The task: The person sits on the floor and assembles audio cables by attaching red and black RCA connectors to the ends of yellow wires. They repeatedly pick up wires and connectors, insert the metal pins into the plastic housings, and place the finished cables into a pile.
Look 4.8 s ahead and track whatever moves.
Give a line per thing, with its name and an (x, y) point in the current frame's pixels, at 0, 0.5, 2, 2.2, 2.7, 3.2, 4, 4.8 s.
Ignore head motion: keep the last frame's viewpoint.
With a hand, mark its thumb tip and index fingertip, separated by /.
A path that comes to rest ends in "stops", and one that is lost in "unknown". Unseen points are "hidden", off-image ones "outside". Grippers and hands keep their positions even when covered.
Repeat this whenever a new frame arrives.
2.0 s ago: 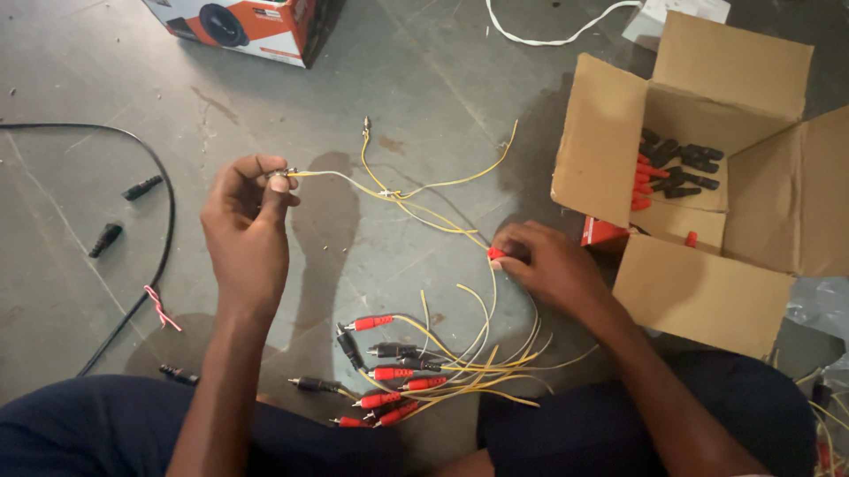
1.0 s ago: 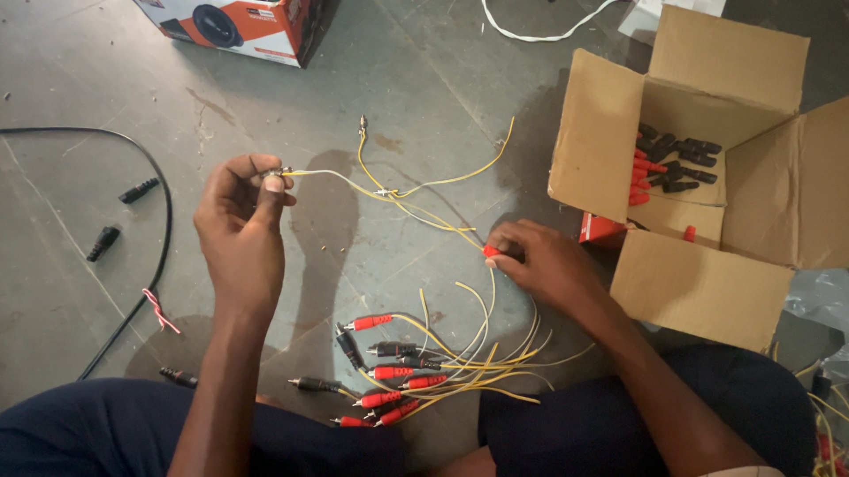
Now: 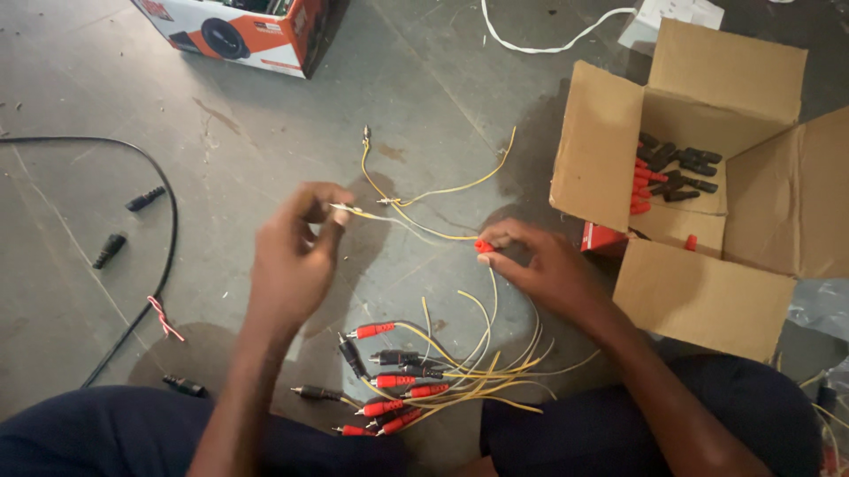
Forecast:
yellow wire with metal pin: (435, 238) (513, 272) (518, 281) (513, 278) (507, 286) (502, 320) (497, 359) (497, 359)
red RCA connector housing: (486, 246) (473, 256) (459, 268) (460, 268) (460, 269) (452, 280) (400, 338) (400, 338)
left hand: (345, 212)/(347, 198) (430, 261)/(435, 236) (437, 277)/(440, 264) (435, 278)/(441, 265) (427, 278)/(437, 263) (418, 294)/(432, 272) (372, 283)/(359, 283) (392, 271)/(385, 266)
right hand: (487, 261)/(487, 244) (468, 271)/(467, 247) (468, 259)/(476, 289) (471, 267)/(473, 280) (462, 281)/(460, 270) (462, 266)/(487, 306) (557, 229)/(565, 228) (657, 185)/(667, 169)

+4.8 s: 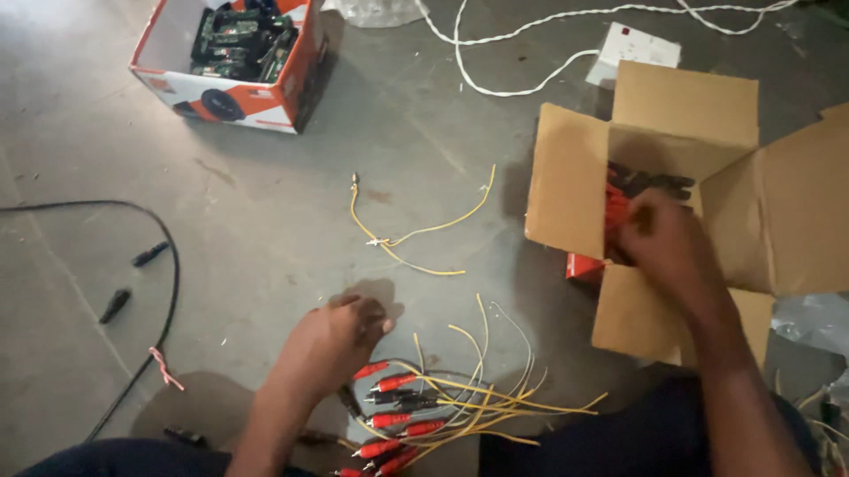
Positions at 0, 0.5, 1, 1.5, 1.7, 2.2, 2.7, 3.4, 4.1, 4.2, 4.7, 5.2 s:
yellow wire with metal pin: (451, 223) (451, 223) (458, 233) (494, 199) (521, 195) (486, 227) (465, 249) (432, 291) (469, 328) (465, 345) (485, 315) (490, 315)
red RCA connector housing: hidden (418, 309) (381, 291) (396, 296) (406, 304) (412, 307) (412, 306) (440, 273) (441, 290) (435, 305) stops
left hand: (385, 323)/(378, 318) (430, 332)/(436, 316) (389, 307)/(381, 300) (396, 315)/(389, 295) (405, 319)/(397, 299) (411, 324)/(404, 305) (412, 321)/(406, 299) (424, 315)/(410, 330) (405, 302)/(408, 281) (403, 301)/(409, 274) (404, 305)/(405, 294) (405, 312)/(410, 300)
right hand: (628, 221)/(636, 205) (439, 311)/(421, 291) (457, 267)/(448, 235) (492, 216)/(494, 215) (518, 198)/(509, 200) (500, 214)/(488, 214) (470, 243)/(464, 241) (453, 272)/(438, 263) (451, 297)/(432, 291) (444, 309)/(427, 297) (436, 321)/(437, 305) (441, 313)/(434, 305)

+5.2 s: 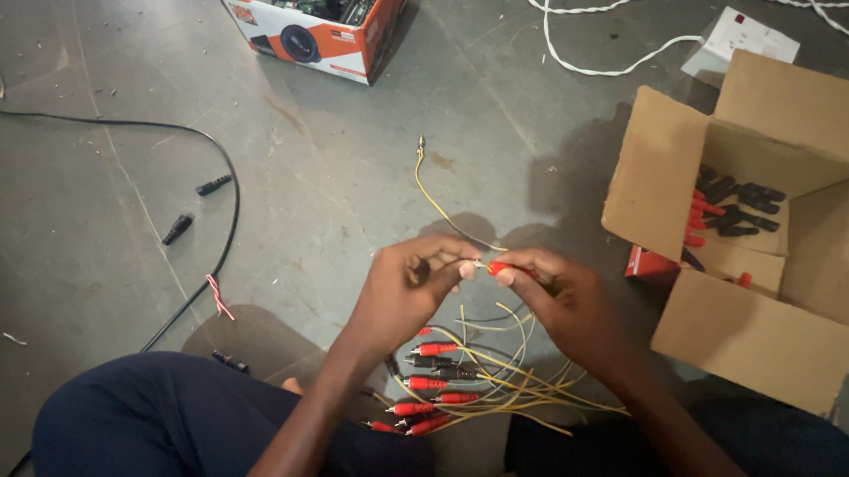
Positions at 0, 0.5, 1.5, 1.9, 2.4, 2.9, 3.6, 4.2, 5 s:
yellow wire with metal pin: (553, 291) (544, 312) (550, 300) (542, 309) (542, 300) (547, 303) (546, 311) (521, 340) (532, 311)
red RCA connector housing: (500, 269) (501, 280) (500, 279) (494, 290) stops
left hand: (472, 270)/(479, 259) (481, 280)/(487, 270) (475, 280)/(481, 277) (473, 288)/(482, 283) (470, 289)/(479, 282) (471, 287)/(477, 280) (462, 285)/(482, 269) stops
right hand: (504, 279)/(497, 270) (512, 268)/(504, 303) (507, 292)/(503, 269) (507, 298)/(501, 281) (503, 295)/(495, 283) (505, 299)/(507, 285) (503, 298)/(501, 273) (504, 280)/(508, 323) (497, 302)/(502, 287)

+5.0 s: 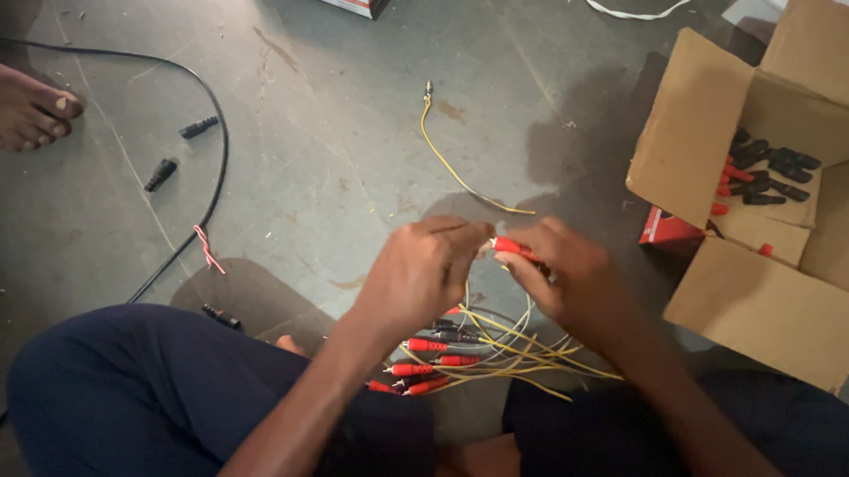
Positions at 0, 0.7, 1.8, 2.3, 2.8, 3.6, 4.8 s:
yellow wire with metal pin: (547, 274) (545, 317) (530, 345) stops
red RCA connector housing: (512, 248) (514, 246) (445, 303) stops
yellow wire with metal pin: (451, 170) (451, 170) (451, 170) (471, 220) (492, 189) (529, 245) (526, 235)
left hand: (470, 247)/(488, 228) (471, 249)/(489, 226) (419, 254)/(414, 258) (416, 211)/(416, 184) (401, 187)/(420, 176) (479, 224)/(493, 208) (463, 216)/(463, 203)
right hand: (507, 262)/(513, 246) (508, 259)/(510, 250) (513, 221)/(521, 199) (557, 250)/(539, 239) (610, 205)/(613, 203) (515, 248)/(517, 231) (799, 153)/(797, 165)

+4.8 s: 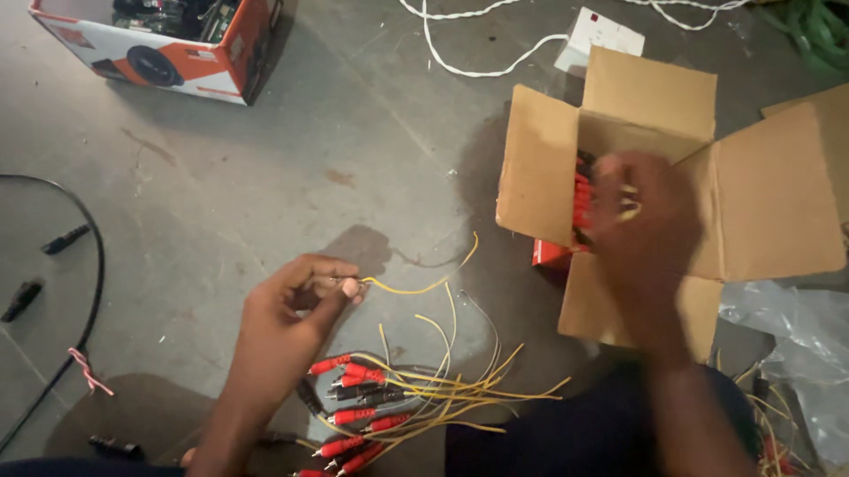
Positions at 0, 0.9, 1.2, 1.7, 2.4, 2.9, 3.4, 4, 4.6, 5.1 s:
yellow wire with metal pin: (418, 290) (372, 265) (383, 264) (380, 284) (345, 251) (363, 246) (378, 237) (402, 263) (390, 308) (430, 321)
black RCA connector housing: hidden (658, 160) (555, 187) (496, 224) (430, 267) (442, 256) (455, 245) (450, 252) (421, 310) (420, 319)
red RCA connector housing: hidden (616, 181) (452, 226) (452, 226) (415, 293) (491, 273) (597, 245) stops
left hand: (355, 289)/(354, 275) (327, 293)/(310, 246) (365, 305)/(356, 265) (329, 299)/(330, 283) (325, 278)/(326, 276) (336, 267)/(335, 266) (326, 255)/(334, 261) (359, 281)/(366, 274) (365, 296)/(366, 285) (384, 328)/(389, 307)
right hand: (600, 176)/(603, 183) (622, 168)/(638, 166) (540, 198)/(556, 192) (467, 267)/(458, 249) (450, 287)/(426, 273) (611, 178)/(612, 151) (461, 245)/(465, 233) (453, 250)/(454, 247) (427, 319)/(414, 307) (418, 334)/(408, 315)

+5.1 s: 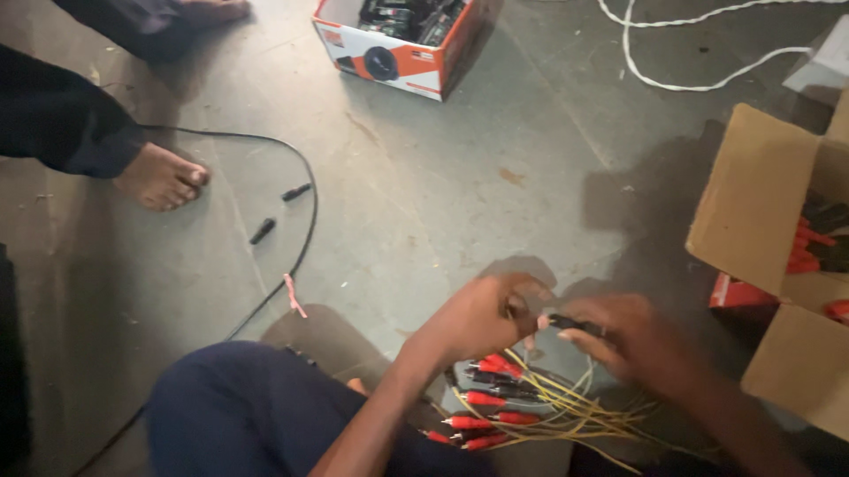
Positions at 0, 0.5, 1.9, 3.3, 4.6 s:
yellow wire with metal pin: (584, 327) (551, 277) (625, 312) (627, 318) (608, 343)
black RCA connector housing: (572, 323) (593, 284) (572, 293) (576, 294) (575, 306)
left hand: (540, 319)/(546, 301) (511, 297)/(518, 291) (539, 286)/(537, 282) (551, 298)/(555, 292) (553, 301)/(556, 292)
right hand: (566, 337)/(559, 316) (593, 297)/(589, 277) (581, 306)/(573, 296) (575, 310)/(571, 285) (588, 290)/(584, 328)

